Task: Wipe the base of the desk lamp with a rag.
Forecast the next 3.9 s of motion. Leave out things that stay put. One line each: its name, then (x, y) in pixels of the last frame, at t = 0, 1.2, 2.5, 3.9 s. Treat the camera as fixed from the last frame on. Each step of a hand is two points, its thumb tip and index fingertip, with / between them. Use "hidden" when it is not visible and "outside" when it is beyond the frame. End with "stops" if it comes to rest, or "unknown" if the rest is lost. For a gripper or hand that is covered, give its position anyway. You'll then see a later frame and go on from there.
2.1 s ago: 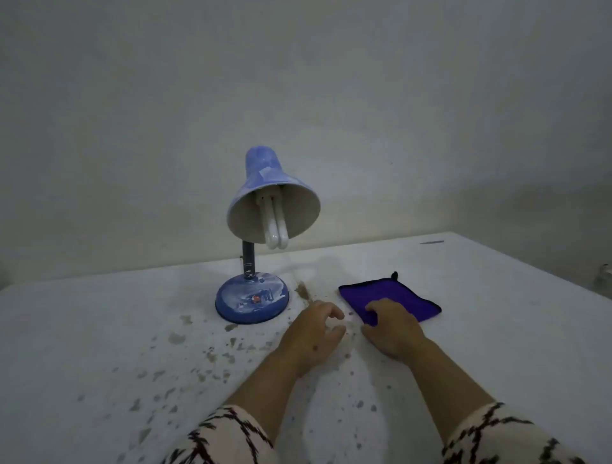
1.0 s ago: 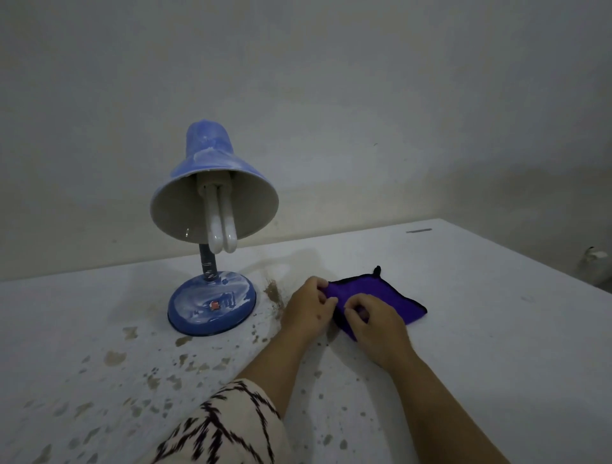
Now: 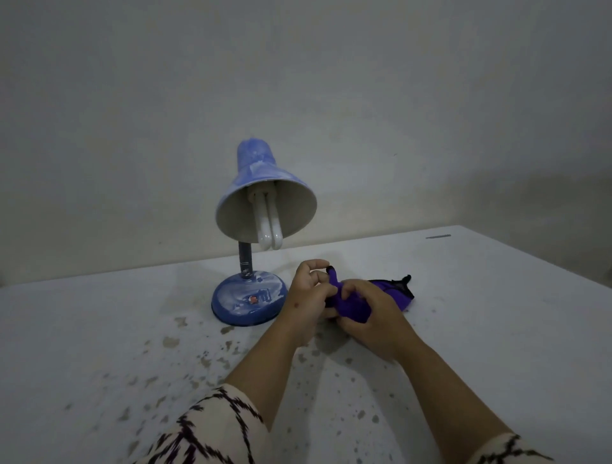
purple rag with black trim: (368, 298) (341, 299) (340, 294) (330, 293)
left hand: (332, 287)/(331, 263) (258, 308)/(234, 275) stops
right hand: (338, 317)/(339, 296) (290, 301)/(281, 284) (275, 284)/(265, 277) (274, 291)/(259, 286)

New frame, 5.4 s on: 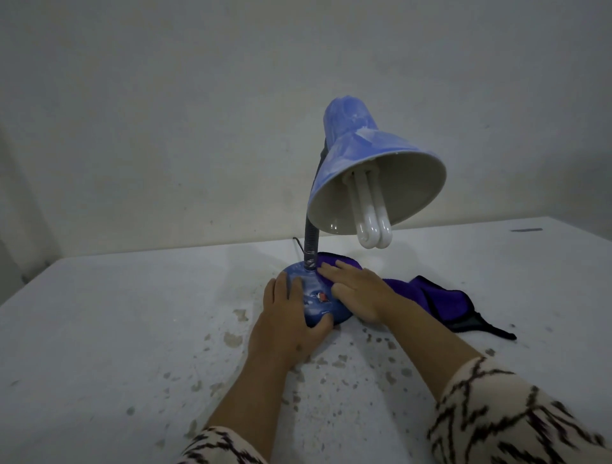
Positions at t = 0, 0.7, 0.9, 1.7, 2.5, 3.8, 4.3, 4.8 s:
right hand: (333, 284)/(318, 264) (332, 280)/(319, 263) (343, 296)/(322, 274) (338, 299)/(323, 273) (351, 316)/(330, 280) (347, 301)/(322, 281) (332, 266)/(314, 259) (336, 279)/(319, 258)

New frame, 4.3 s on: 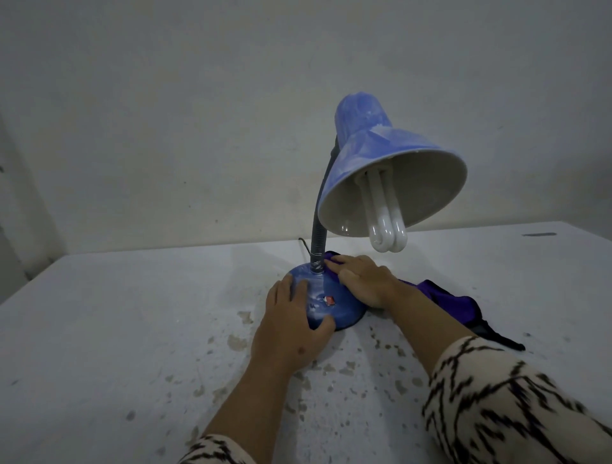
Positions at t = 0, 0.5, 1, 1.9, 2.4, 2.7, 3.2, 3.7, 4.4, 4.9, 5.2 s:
purple rag with black trim: (427, 295) (423, 295) (416, 306) (416, 300) (418, 303) (418, 310) (418, 305) (425, 302) (422, 297) stops
right hand: (339, 269)/(320, 261) (343, 282)/(326, 260) (360, 338)/(330, 294) (342, 293)/(326, 271) (362, 321)/(342, 291) (345, 320)/(323, 298) (360, 318)/(335, 292) (378, 336)/(350, 308) (351, 304)/(334, 276) (336, 279)/(324, 259) (343, 302)/(323, 277)

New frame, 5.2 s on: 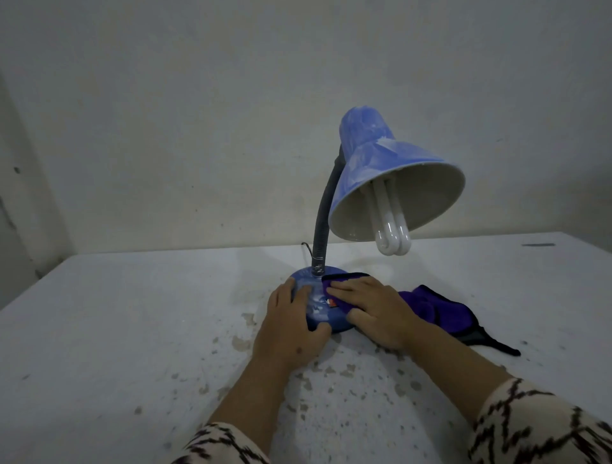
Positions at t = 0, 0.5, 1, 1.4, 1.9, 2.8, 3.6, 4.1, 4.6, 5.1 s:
right hand: (344, 306)/(325, 282) (336, 275)/(324, 258) (360, 318)/(337, 287) (354, 327)/(329, 294) (355, 350)/(330, 323) (356, 311)/(331, 287) (352, 297)/(329, 280) (344, 305)/(327, 281) (351, 302)/(331, 277) (358, 300)/(335, 283)

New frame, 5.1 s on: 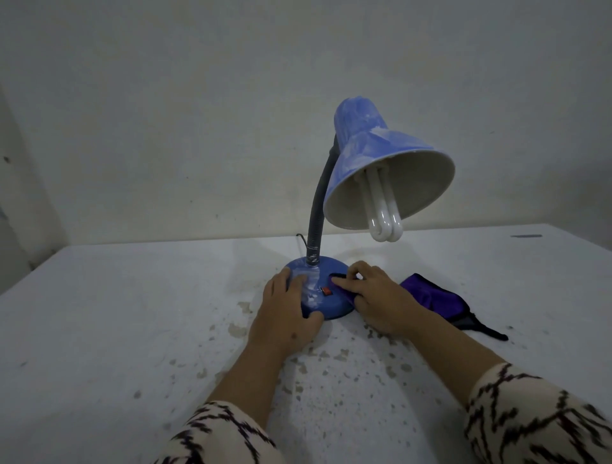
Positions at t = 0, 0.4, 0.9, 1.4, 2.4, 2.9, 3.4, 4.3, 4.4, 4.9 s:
right hand: (352, 288)/(329, 271) (336, 276)/(325, 262) (349, 280)/(322, 274) (344, 274)/(326, 274) (351, 288)/(326, 275) (343, 273)/(330, 259) (348, 286)/(324, 280) (352, 297)/(327, 287) (357, 293)/(333, 289) (339, 292)/(316, 279)

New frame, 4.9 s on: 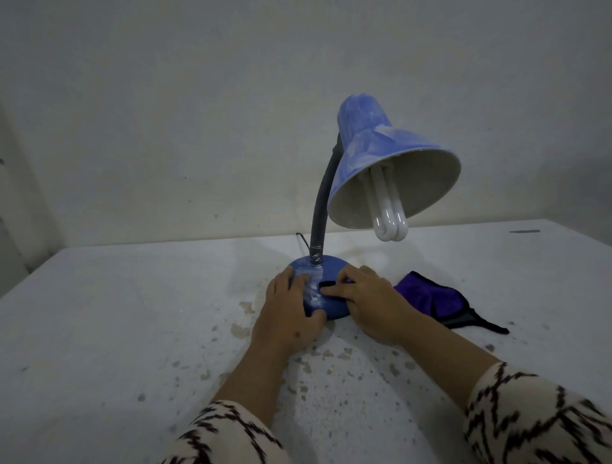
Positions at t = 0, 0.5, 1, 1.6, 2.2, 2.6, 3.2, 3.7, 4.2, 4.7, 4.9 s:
right hand: (342, 291)/(318, 279) (345, 286)/(324, 279) (345, 275)/(319, 271) (360, 284)/(338, 277) (346, 278)/(330, 262) (337, 266)/(322, 254) (366, 305)/(342, 277) (340, 269)/(324, 255) (368, 305)/(350, 281) (341, 332)/(319, 304) (361, 319)/(347, 284)

